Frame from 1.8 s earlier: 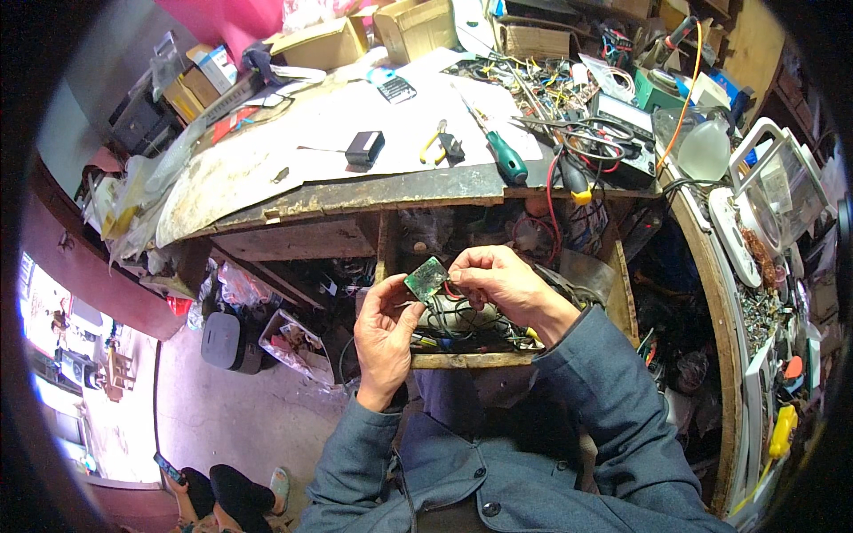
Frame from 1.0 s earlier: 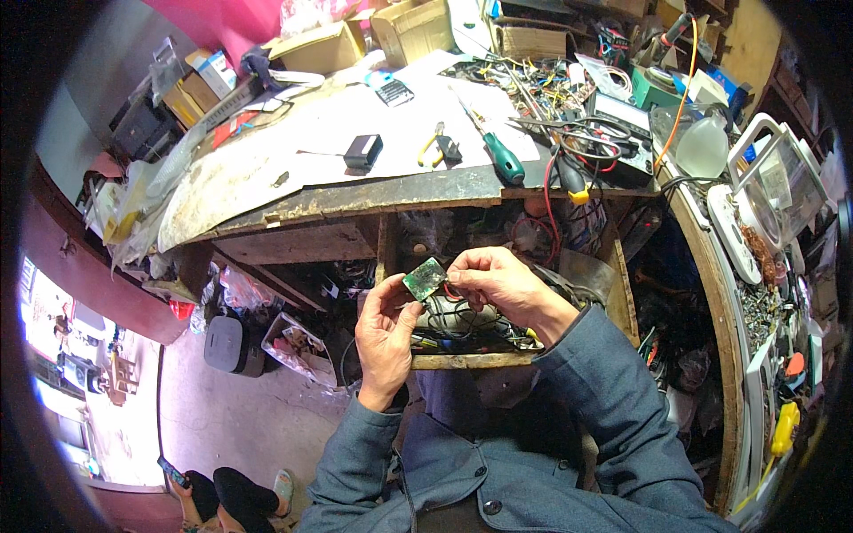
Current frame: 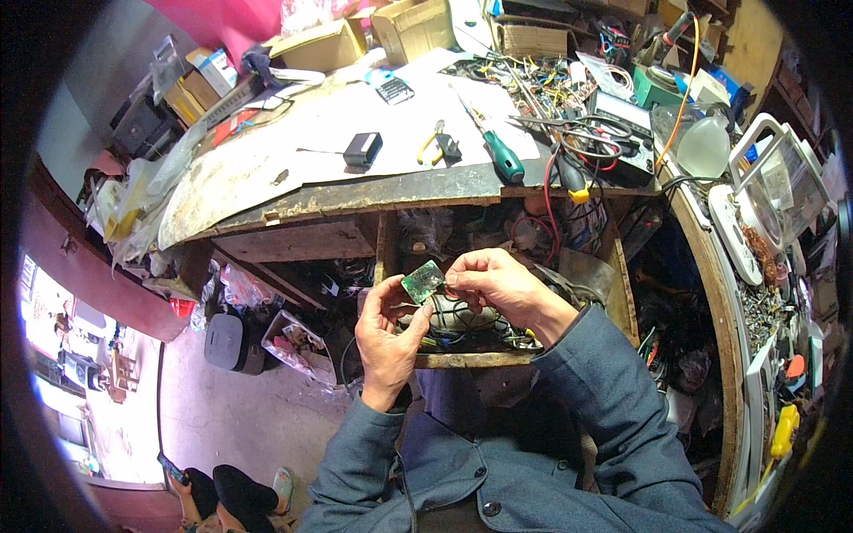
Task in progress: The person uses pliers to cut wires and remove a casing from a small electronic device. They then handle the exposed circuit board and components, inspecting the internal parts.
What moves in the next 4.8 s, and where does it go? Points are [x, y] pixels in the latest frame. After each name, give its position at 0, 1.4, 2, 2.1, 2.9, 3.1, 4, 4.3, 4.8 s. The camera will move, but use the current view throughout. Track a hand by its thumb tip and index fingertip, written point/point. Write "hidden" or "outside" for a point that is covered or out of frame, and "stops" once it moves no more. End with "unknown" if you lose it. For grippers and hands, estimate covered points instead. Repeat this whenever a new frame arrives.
small green circuit board: [424, 281] [427, 283] [417, 280] [414, 279] [398, 281] [395, 282] [388, 288] [388, 290] [393, 293]
black plastic adapter plug cover: [448, 147] [448, 147] [448, 147] [448, 147] [447, 240] [438, 249] [430, 267] [427, 272] [427, 274]
left hand: [429, 309]/[404, 277] [432, 307]/[409, 284] [427, 301]/[403, 281] [426, 301]/[402, 280] [412, 301]/[382, 283] [410, 302]/[379, 284] [407, 307]/[371, 292] [407, 307]/[369, 293] [414, 310]/[374, 295]
right hand: [447, 279]/[447, 287] [448, 285]/[449, 285] [461, 226]/[464, 220] [456, 181]/[461, 168] [463, 246]/[446, 241] [456, 252]/[437, 252] [443, 273]/[428, 270] [440, 279]/[427, 276] [439, 283]/[434, 280]

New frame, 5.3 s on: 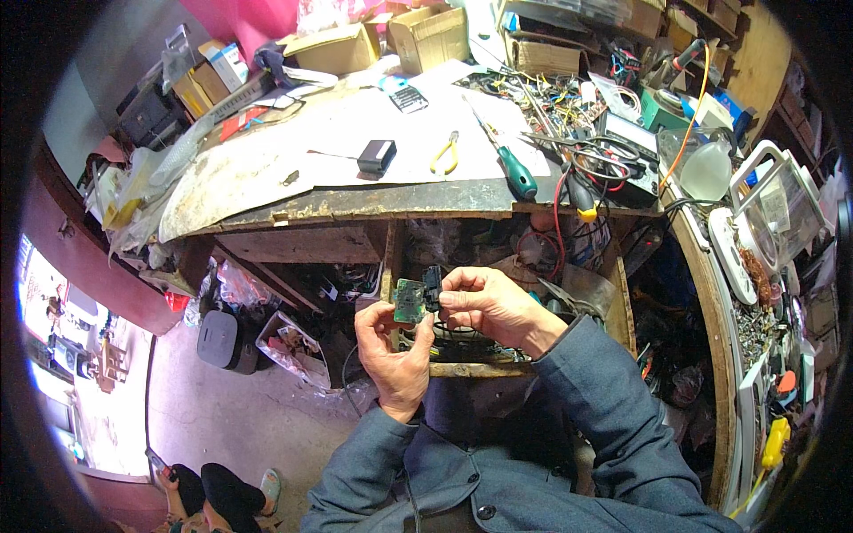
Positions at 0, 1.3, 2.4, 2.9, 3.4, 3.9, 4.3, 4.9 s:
right hand: [445, 296]/[442, 293] [449, 290]/[445, 291] [448, 289]/[443, 288] [447, 290]/[442, 290] [448, 290]/[444, 288] [449, 293]/[444, 286] [454, 285]/[450, 269] [446, 298]/[447, 290]

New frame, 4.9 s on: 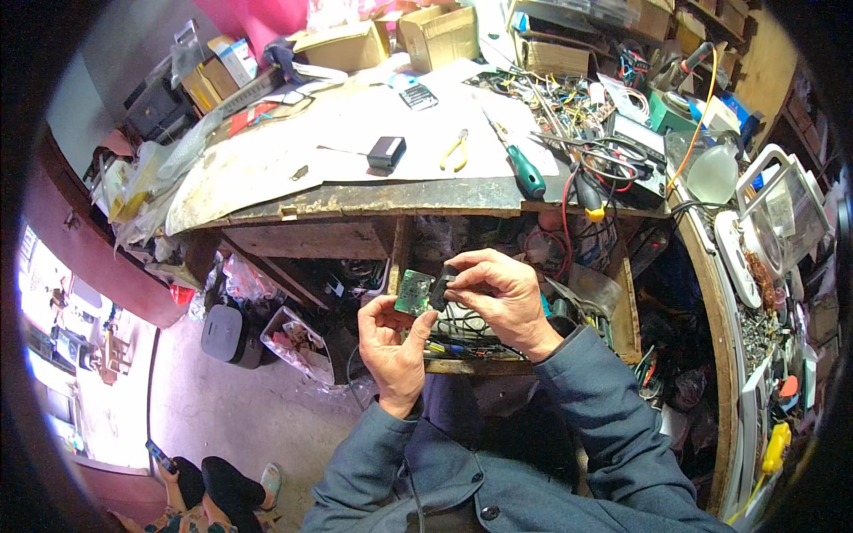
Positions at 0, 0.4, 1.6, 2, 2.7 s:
left hand: [432, 315]/[395, 295] [436, 320]/[398, 298] [447, 324]/[410, 306] stops
right hand: [453, 294]/[455, 287] [451, 297]/[446, 262] [455, 289]/[436, 279] [452, 286]/[442, 276] [453, 281]/[448, 275]

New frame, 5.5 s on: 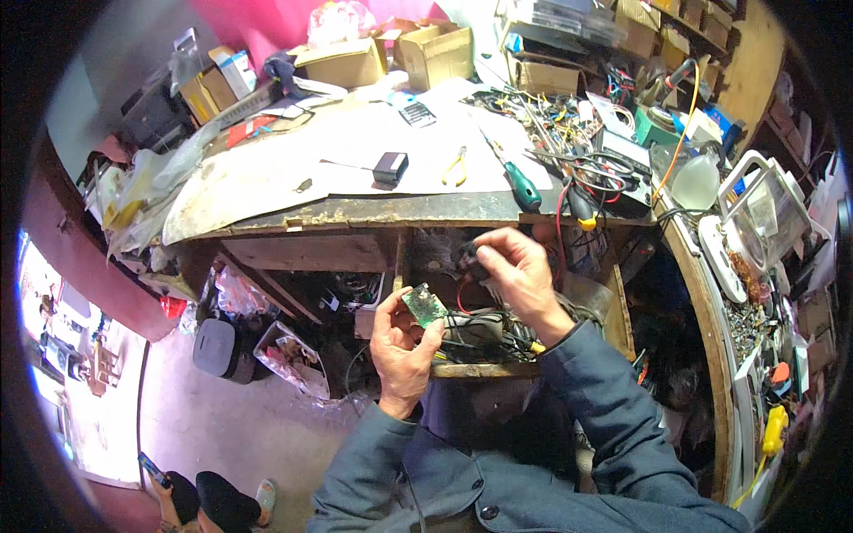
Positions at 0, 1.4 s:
small green circuit board: [425, 306] [408, 300]
left hand: [439, 324]/[409, 289] [415, 308]/[400, 281]
right hand: [478, 251]/[473, 244] [485, 281]/[490, 273]

